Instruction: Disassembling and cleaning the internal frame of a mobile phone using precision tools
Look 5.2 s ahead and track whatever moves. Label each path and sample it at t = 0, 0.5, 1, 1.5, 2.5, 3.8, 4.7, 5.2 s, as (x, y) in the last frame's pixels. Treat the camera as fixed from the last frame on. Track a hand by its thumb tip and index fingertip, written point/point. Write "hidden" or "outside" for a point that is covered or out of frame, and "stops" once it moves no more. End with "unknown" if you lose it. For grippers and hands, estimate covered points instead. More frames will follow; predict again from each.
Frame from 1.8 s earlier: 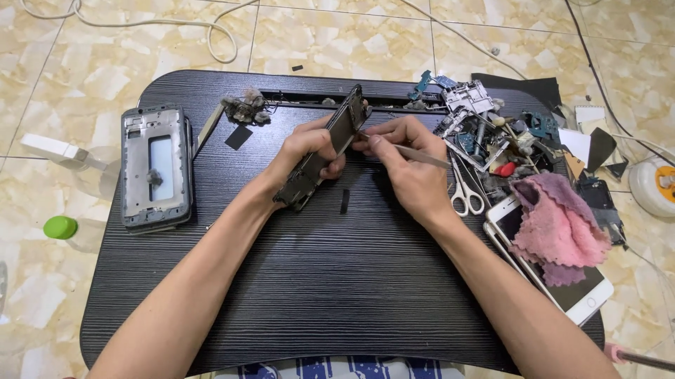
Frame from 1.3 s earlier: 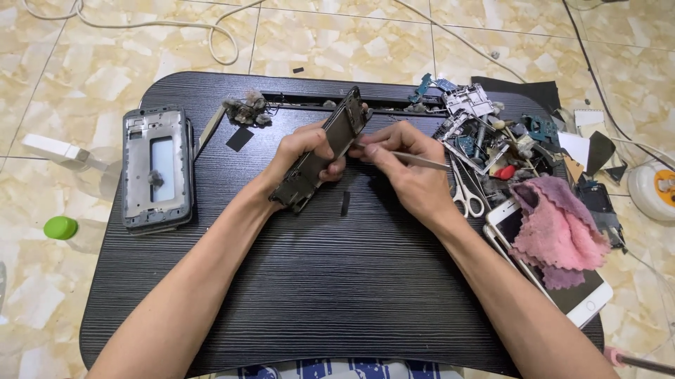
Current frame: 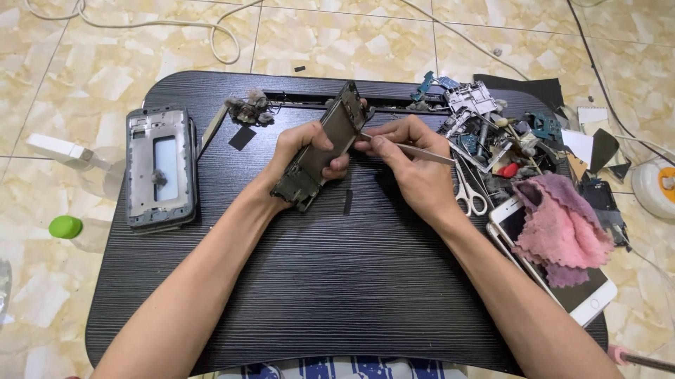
dark gray phone inner frame assembly: (322, 147) (345, 162) (362, 171) (366, 172) (368, 172) (367, 172) (360, 168) (353, 163)
metal tweezers: (407, 148) (425, 144) (402, 148) (420, 147) (399, 151) (401, 154) (410, 150) (409, 148)
left hand: (339, 127)/(353, 134) (356, 149)/(338, 99) (385, 170)/(334, 116) (396, 174)/(336, 115) (396, 161)/(336, 117) (397, 163)/(339, 111) (385, 158)/(331, 110) (377, 151)/(329, 104)
right hand: (375, 138)/(378, 146) (393, 127)/(396, 129) (372, 142)/(376, 135) (388, 134)/(394, 134) (363, 144)/(373, 140) (367, 141)/(366, 147) (375, 131)/(372, 142) (376, 131)/(372, 138)

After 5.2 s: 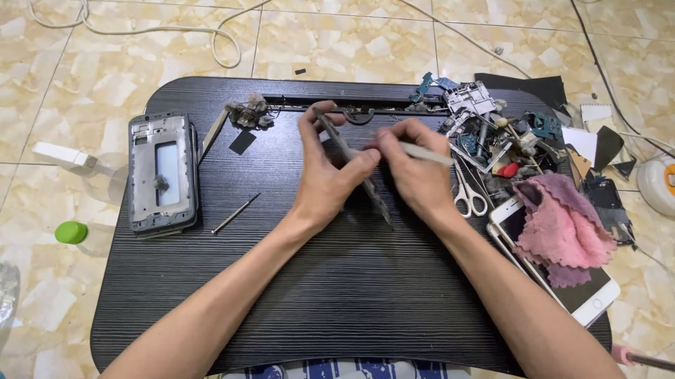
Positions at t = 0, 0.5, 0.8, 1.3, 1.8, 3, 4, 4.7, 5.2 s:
dark gray phone inner frame assembly: (353, 165) (355, 161) (355, 159) (345, 158) (345, 161) (342, 159) stops
left hand: (377, 153)/(329, 107) (378, 150)/(345, 94) (377, 148)/(346, 95) (365, 144)/(350, 94) (365, 151)/(356, 97) (361, 148)/(355, 97) (359, 148)/(356, 96) (357, 148)/(355, 96) (349, 132)/(349, 95)
right hand: (376, 132)/(372, 139) (371, 133)/(368, 139) (362, 137)/(360, 143) (375, 132)/(372, 142) (371, 137)/(367, 143) (372, 134)/(366, 143) (370, 131)/(365, 141) (368, 133)/(362, 141) (381, 128)/(374, 135)

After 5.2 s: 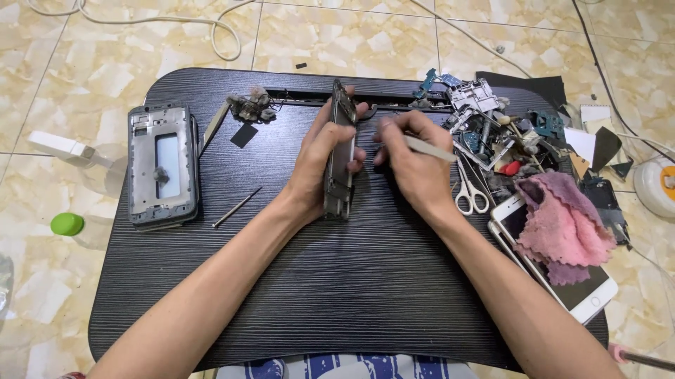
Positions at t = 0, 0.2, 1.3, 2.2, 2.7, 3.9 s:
dark gray phone inner frame assembly: (341, 151) (340, 153) (344, 157) (347, 158) (350, 158) (354, 160)
metal tweezers: (415, 144) (404, 147) (402, 147) (402, 146) (407, 145) (396, 151)
left hand: (351, 126)/(351, 89) (327, 102)/(347, 100) (322, 100)/(331, 94) (326, 101)/(333, 101) (327, 101)/(332, 101) (333, 105)/(334, 101)
right hand: (384, 122)/(376, 130) (375, 131)/(372, 134) (370, 139)/(368, 136) stops

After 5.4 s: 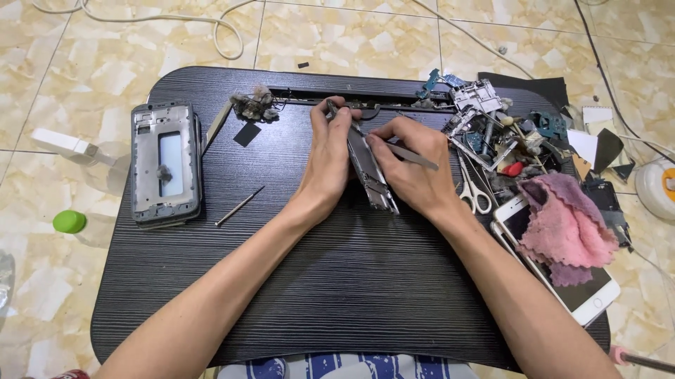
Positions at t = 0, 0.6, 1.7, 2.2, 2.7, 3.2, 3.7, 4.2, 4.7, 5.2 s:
dark gray phone inner frame assembly: (365, 160) (363, 159) (361, 157) (360, 158) (357, 158) (353, 155) (343, 158) (338, 155) (334, 153) (331, 152)
metal tweezers: (398, 149) (400, 148) (400, 149) (399, 153) (402, 151) (396, 155) (410, 148) (402, 162) (408, 157) (404, 163)
left hand: (342, 108)/(339, 101) (342, 106)/(339, 100) (346, 103)/(352, 100) (337, 104)/(339, 100) (335, 101)/(342, 100) (332, 100)/(341, 98) (322, 100)/(338, 103) (320, 100)/(340, 104) stops

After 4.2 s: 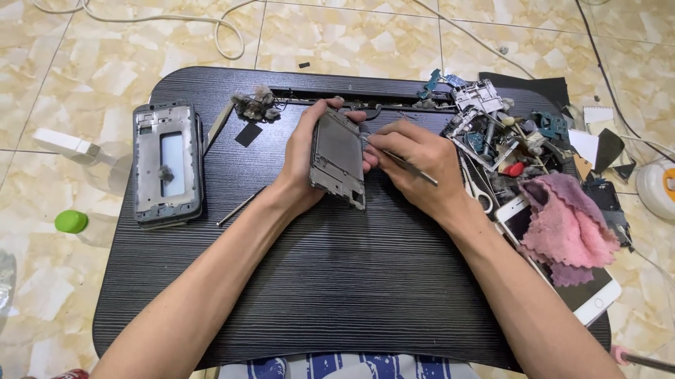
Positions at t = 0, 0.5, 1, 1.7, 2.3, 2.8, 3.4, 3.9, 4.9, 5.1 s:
metal tweezers: (401, 161) (407, 156) (403, 163) (404, 156) (407, 152) (413, 148) (400, 159) (406, 152) stops
right hand: (370, 146)/(366, 146) (373, 140)/(370, 147) (377, 140)/(370, 139) (372, 142)/(366, 145) (374, 140)/(370, 143) (379, 132)/(375, 137) (368, 140)/(365, 145) (374, 136)/(370, 141) (373, 140)/(371, 142) (381, 131)/(376, 133)

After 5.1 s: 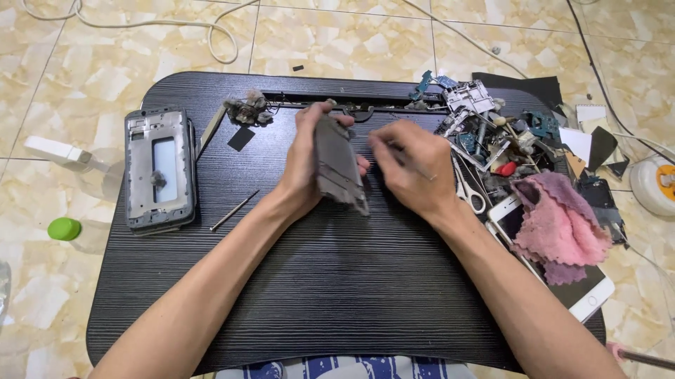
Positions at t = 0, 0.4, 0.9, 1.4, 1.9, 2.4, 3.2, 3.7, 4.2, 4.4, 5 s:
dark gray phone inner frame assembly: (339, 159) (342, 163) (347, 165) (345, 164) (336, 160) (323, 152) (333, 156) (331, 155) (340, 161) (340, 161) (334, 157)
metal tweezers: (403, 159) (398, 153) (398, 156) (405, 156) (407, 146) (415, 141) (403, 143) (406, 146) (403, 148) (403, 152) (407, 145)
right hand: (374, 135)/(370, 137) (369, 139)/(365, 141) (366, 139)/(366, 141) (373, 135)/(371, 136) (376, 144)/(370, 131) (378, 129)/(383, 124) (374, 142)/(374, 146) stops

